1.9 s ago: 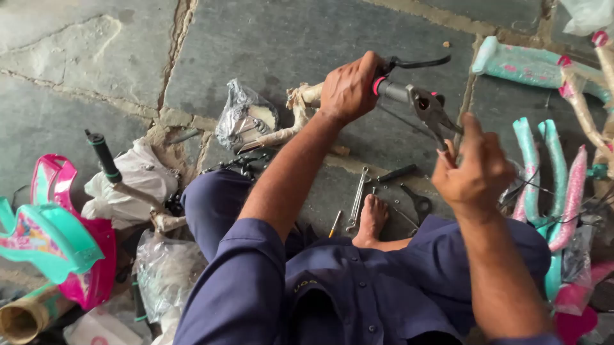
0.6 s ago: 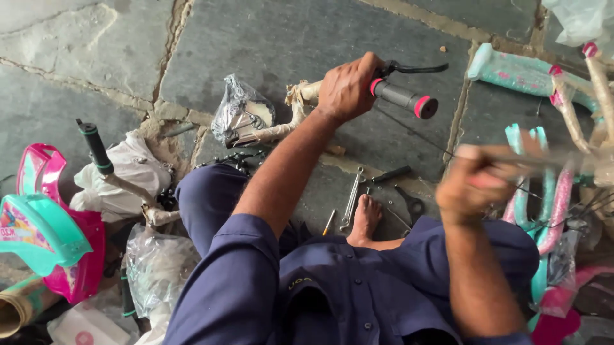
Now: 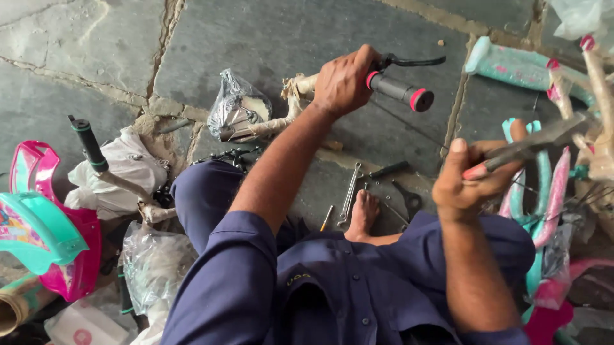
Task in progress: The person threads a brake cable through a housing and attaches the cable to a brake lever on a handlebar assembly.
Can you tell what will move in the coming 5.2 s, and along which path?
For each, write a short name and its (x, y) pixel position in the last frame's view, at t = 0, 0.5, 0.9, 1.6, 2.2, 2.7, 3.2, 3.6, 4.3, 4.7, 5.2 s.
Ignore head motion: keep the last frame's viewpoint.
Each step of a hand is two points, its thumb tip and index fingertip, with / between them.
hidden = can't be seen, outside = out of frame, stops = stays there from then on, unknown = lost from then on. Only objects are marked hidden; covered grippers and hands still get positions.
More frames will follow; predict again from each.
handlebar with black and red grips and brake levers: (305, 86) (347, 77) (359, 117) (322, 129) (294, 117) (299, 128) (293, 138) (294, 140) (301, 129) (295, 129) (285, 136)
red-handled pliers: (528, 149) (333, 191) (309, 196) stops
left hand: (376, 70)/(372, 60) (362, 68)/(359, 44) (406, 65)/(394, 35) (281, 79)/(300, 51) (282, 100)/(272, 80) (294, 132)/(278, 114) (289, 156)/(262, 137) (291, 158)/(266, 135) (300, 151)/(272, 126) (292, 152)/(265, 128) (286, 161)/(257, 139)
right hand: (455, 145)/(493, 126) (326, 211)/(331, 207) (368, 156)/(378, 139) (346, 159)/(352, 155) (349, 160)/(353, 145) (324, 186)/(337, 154) (311, 184)/(320, 149) (354, 175)/(352, 165) (377, 174)/(381, 172) (367, 182)/(369, 180) (315, 229)/(318, 229)

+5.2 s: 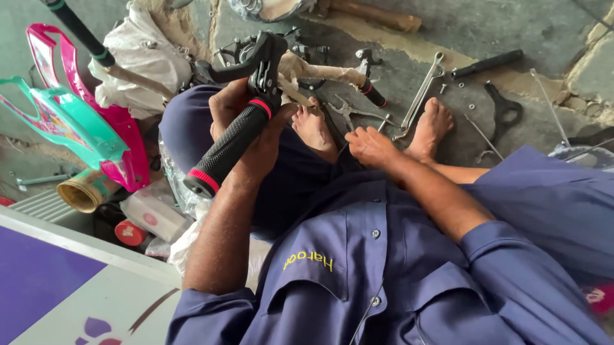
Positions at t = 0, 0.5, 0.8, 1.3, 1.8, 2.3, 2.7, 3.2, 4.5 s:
handlebar with black and red grips and brake levers: (290, 69) (290, 72) (295, 62) (301, 60) (269, 75) (279, 112) (280, 114) (273, 116) (279, 109)
bent metal hex key: hidden (360, 143) (360, 143) (360, 143) (367, 135) (374, 126) (326, 97) (295, 98) (329, 62)
left hand: (296, 108)/(247, 83) (294, 105)/(245, 79) (290, 95)/(239, 71) (294, 103)/(243, 75) (277, 111)/(228, 93) (291, 126)/(248, 95) (291, 125)/(246, 95) (300, 117)/(245, 91) (296, 116)/(251, 85)
right hand: (358, 150)/(361, 150) (364, 128)/(368, 112) (472, 55)/(481, 48) (386, 169)/(377, 164) (357, 154)/(361, 155) (352, 148)/(349, 146) (328, 112)/(321, 87) (291, 111)/(288, 92) (342, 39)/(336, 31)

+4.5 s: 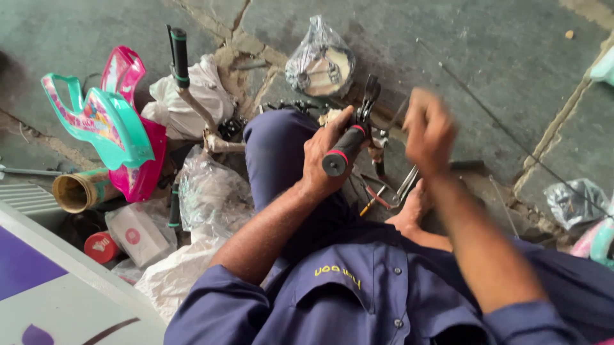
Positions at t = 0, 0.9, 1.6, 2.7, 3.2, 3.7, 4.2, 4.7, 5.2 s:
handlebar with black and red grips and brake levers: (357, 132) (363, 131) (355, 131) (364, 132) (372, 132) (362, 130) (380, 151) stops
bent metal hex key: (395, 117) (403, 113) (395, 111) (410, 104) (419, 104) (374, 168) (416, 117) (411, 159) (423, 174)
left hand: (365, 142)/(348, 109) (369, 142)/(352, 109) (371, 141)/(351, 102) (379, 143)/(362, 105) (381, 144)/(368, 105) (374, 139)/(357, 103) (382, 162)/(374, 125) (387, 167)/(380, 129) (389, 164)/(382, 125)
right hand: (415, 103)/(412, 97) (428, 92)/(441, 90) (409, 92)/(409, 95) (430, 86)/(433, 83) (448, 79)/(450, 82) (370, 199)/(376, 200) (453, 85)/(438, 105) (416, 164)/(421, 151) (438, 142)/(436, 148)

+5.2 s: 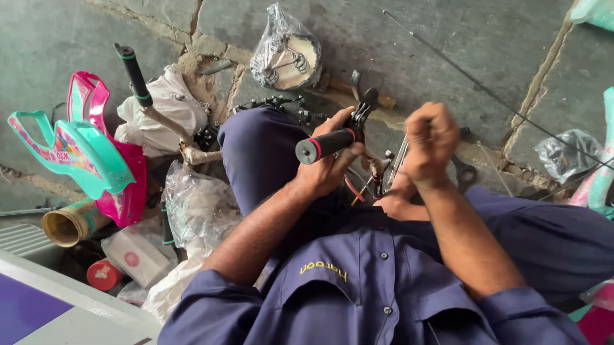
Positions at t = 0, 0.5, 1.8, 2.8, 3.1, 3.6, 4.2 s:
handlebar with black and red grips and brake levers: (353, 137) (359, 131) (380, 6) (345, 51) stops
bent metal hex key: (401, 153) hidden (541, 122) (461, 121) (462, 124) (462, 127) (457, 137)
scrap of beige wrapping paper: hidden hidden (534, 94) (377, 127) hidden hidden hidden
left hand: (364, 149)/(352, 108) (366, 145)/(358, 103) (310, 12)/outside (372, 133)/(375, 106) (173, 180)/(172, 176) (241, 216)/(241, 213) (254, 226)/(253, 225)
right hand: (410, 119)/(411, 125) (378, 140)/(374, 126) (528, 85)/(545, 84) (417, 122)/(418, 118) (409, 134)/(412, 133) (427, 132)/(433, 127) (422, 138)/(430, 131)

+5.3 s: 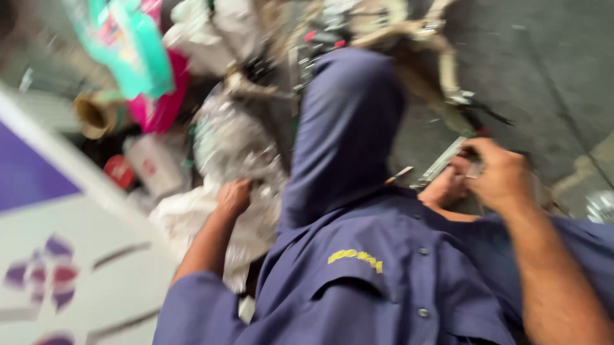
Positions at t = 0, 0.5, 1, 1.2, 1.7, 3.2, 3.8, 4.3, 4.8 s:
handlebar with black and red grips and brake levers: (424, 34) (424, 34) (424, 34) (424, 34) (424, 34) (424, 34) (424, 34) (436, 21) outside
bent metal hex key: (472, 172) (400, 156) (407, 166) stops
silver inner brake cable: outside outside outside outside (456, 38) outside (540, 143) (589, 86) outside
black cable housing: (566, 120) (566, 120) (566, 120) (553, 140) (555, 112) (447, 127) stops
left hand: (245, 189)/(252, 188) (262, 184)/(253, 172) (316, 115)/(291, 89) (315, 112)/(289, 86) outside (442, 117)/(447, 98) (384, 55)/(384, 53) (382, 74)/(378, 71) (404, 50)/(402, 45)
right hand: (451, 159)/(465, 146) (402, 152)/(404, 143) (501, 97)/(522, 81) (515, 112)/(519, 111) (449, 83)/(455, 68) outside (472, 109)/(489, 93) (505, 61)/(519, 70) outside

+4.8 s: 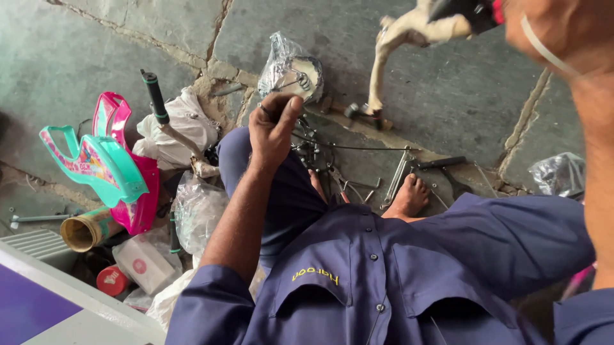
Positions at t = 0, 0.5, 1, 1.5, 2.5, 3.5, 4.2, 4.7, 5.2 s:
handlebar with black and red grips and brake levers: (414, 27) (408, 114) (374, 108) (334, 108) (329, 104) (333, 103) (327, 103) (322, 102) (320, 103)
silver inner brake cable: (545, 53) (473, 187) (588, 185) (562, 177) (473, 182) (465, 232) (472, 206) (458, 215) (468, 212)
left hand: (299, 102)/(300, 99) (404, 157)/(408, 86) (409, 94)/(391, 77) (403, 106)/(378, 77) (402, 109)/(376, 77) (405, 111)/(379, 76) (414, 114)/(383, 80) (416, 113)/(382, 82) (417, 110)/(382, 83)
right hand: (456, 34)/(459, 28) (408, 143)/(404, 129) (549, 153)/(564, 120) (545, 153)/(549, 150) (566, 249)/(564, 249) (389, 173)/(386, 161) (406, 144)/(418, 144) (398, 145)/(410, 147) (404, 148)/(407, 143)

